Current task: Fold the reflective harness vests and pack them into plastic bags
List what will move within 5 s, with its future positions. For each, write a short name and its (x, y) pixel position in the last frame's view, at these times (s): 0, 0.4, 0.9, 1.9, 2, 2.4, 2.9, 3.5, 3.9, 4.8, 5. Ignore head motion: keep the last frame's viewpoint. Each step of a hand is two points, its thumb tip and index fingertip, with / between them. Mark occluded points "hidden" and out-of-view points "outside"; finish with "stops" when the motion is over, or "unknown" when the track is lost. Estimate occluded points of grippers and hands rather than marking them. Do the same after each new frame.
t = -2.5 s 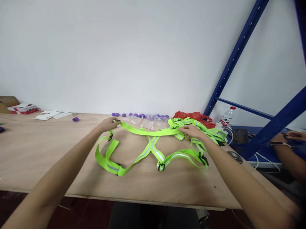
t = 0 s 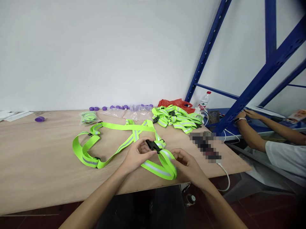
neon green reflective harness vest: (135, 137) (136, 140) (136, 138) (136, 139) (135, 139) (135, 138) (135, 139) (135, 137) (142, 131) (141, 118) (139, 117)
left hand: (157, 152)/(153, 142) (148, 143)/(144, 134) (158, 145)/(156, 134) (170, 158)/(171, 140) (167, 153)/(168, 140) (102, 155)/(106, 154) (96, 130)/(100, 130) (109, 123)/(107, 123) (100, 117)/(101, 113) (43, 26)/(39, 32) (71, 57)/(78, 46)
right hand: (170, 158)/(169, 155) (187, 144)/(185, 144) (186, 145)/(187, 139) (175, 149)/(172, 147) (177, 147)/(175, 145) (191, 155)/(188, 156) (164, 137)/(167, 136) (161, 118)/(164, 119) (200, 82)/(196, 86) (219, 63)/(218, 69) (206, 68)/(200, 71)

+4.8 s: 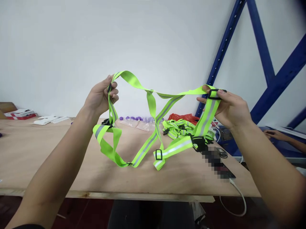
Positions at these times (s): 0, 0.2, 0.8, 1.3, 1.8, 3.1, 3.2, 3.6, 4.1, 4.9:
neon green reflective harness vest: (157, 126) (155, 126) (154, 124) (146, 128) (153, 131) (146, 147) (146, 152) (151, 128) (149, 144) (149, 151)
left hand: (114, 75)/(111, 78) (122, 88)/(125, 82) (134, 99)/(140, 93) (153, 91)/(161, 85) (157, 105)/(164, 101) unknown
right hand: (214, 91)/(214, 96) (207, 93)/(201, 95) (181, 100)/(184, 104) (150, 135)/(152, 137) (171, 137)/(172, 137) (194, 115)/(189, 108) (186, 119)/(180, 115) (184, 102)/(186, 95) (180, 162)/(175, 163) (191, 159)/(182, 152)

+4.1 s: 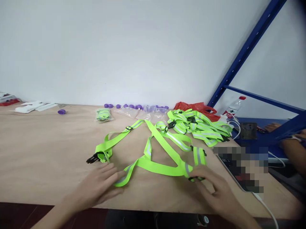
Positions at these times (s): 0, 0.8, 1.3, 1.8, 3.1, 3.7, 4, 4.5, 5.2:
neon green reflective harness vest: (151, 148) (150, 151) (147, 155) (149, 151) (147, 152) (148, 150) (146, 151) (147, 155) (154, 157)
left hand: (121, 185)/(126, 174) (170, 203)/(173, 174) (151, 204)/(152, 182) (162, 181)/(162, 167) (159, 181)/(158, 178) (151, 168)/(153, 171) (145, 168)/(147, 170) (129, 170)/(130, 175) (157, 172)/(161, 162)
right hand: (195, 177)/(188, 177) (204, 165)/(193, 153) (231, 160)/(216, 152) (227, 161)/(211, 153) (237, 154)/(227, 151) (239, 148)/(236, 145) (242, 150)/(241, 146) (247, 151)/(247, 149) (242, 150)/(236, 145)

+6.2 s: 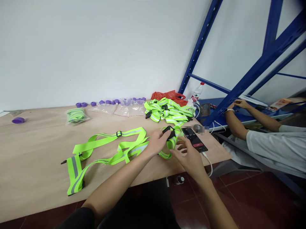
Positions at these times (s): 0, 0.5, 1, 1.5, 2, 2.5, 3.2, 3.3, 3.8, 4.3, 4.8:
neon green reflective harness vest: (131, 148) (127, 147) (130, 151) (135, 155) (136, 148) (133, 147) (132, 149) (134, 149) (135, 147) stops
left hand: (171, 130)/(172, 137) (166, 128)/(165, 133) (143, 138)/(142, 142) (146, 162)/(144, 171) (147, 171)/(144, 180) (144, 165)/(138, 174) (142, 165)/(138, 174) (142, 165)/(136, 175) (140, 167)/(136, 178) (140, 165)/(134, 176) (139, 158)/(136, 169)
right hand: (173, 149)/(177, 140) (163, 154)/(166, 142) (173, 149)/(173, 145) (158, 132)/(159, 130) (135, 117)/(136, 114) (139, 129)/(147, 128) (138, 116)/(144, 118) (140, 128)/(150, 129) (141, 112)/(144, 115) unknown

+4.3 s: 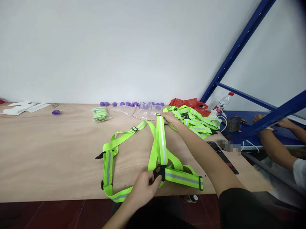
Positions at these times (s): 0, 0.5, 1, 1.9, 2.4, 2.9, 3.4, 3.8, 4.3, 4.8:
left hand: (161, 174)/(153, 185) (162, 168)/(157, 179) (163, 171)/(159, 179) (150, 168)/(147, 172) (151, 174)/(152, 176) (162, 182)/(165, 176) (124, 182)/(130, 170) (114, 180)/(122, 174) (93, 186)/(100, 170) (90, 169)/(90, 160)

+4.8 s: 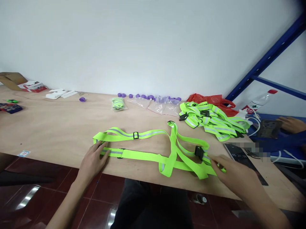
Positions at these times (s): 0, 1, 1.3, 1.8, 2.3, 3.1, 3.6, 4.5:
neon green reflective harness vest: (173, 146) (164, 142) (165, 139) (164, 141) (167, 147) (165, 151) (165, 149) (177, 145)
left hand: (109, 149)/(108, 142) (119, 161)/(120, 149) (117, 161)/(120, 150) (154, 162)/(161, 156) (153, 155)/(156, 155) (157, 162)/(158, 161) (161, 167)/(162, 163) (167, 157)/(164, 159)
right hand: (210, 161)/(203, 157) (140, 119)/(143, 119) (143, 112)/(143, 110) (168, 163)/(171, 161) (172, 165)/(176, 170) (180, 171)/(172, 168) (168, 130)/(169, 123) (195, 124)/(189, 113)

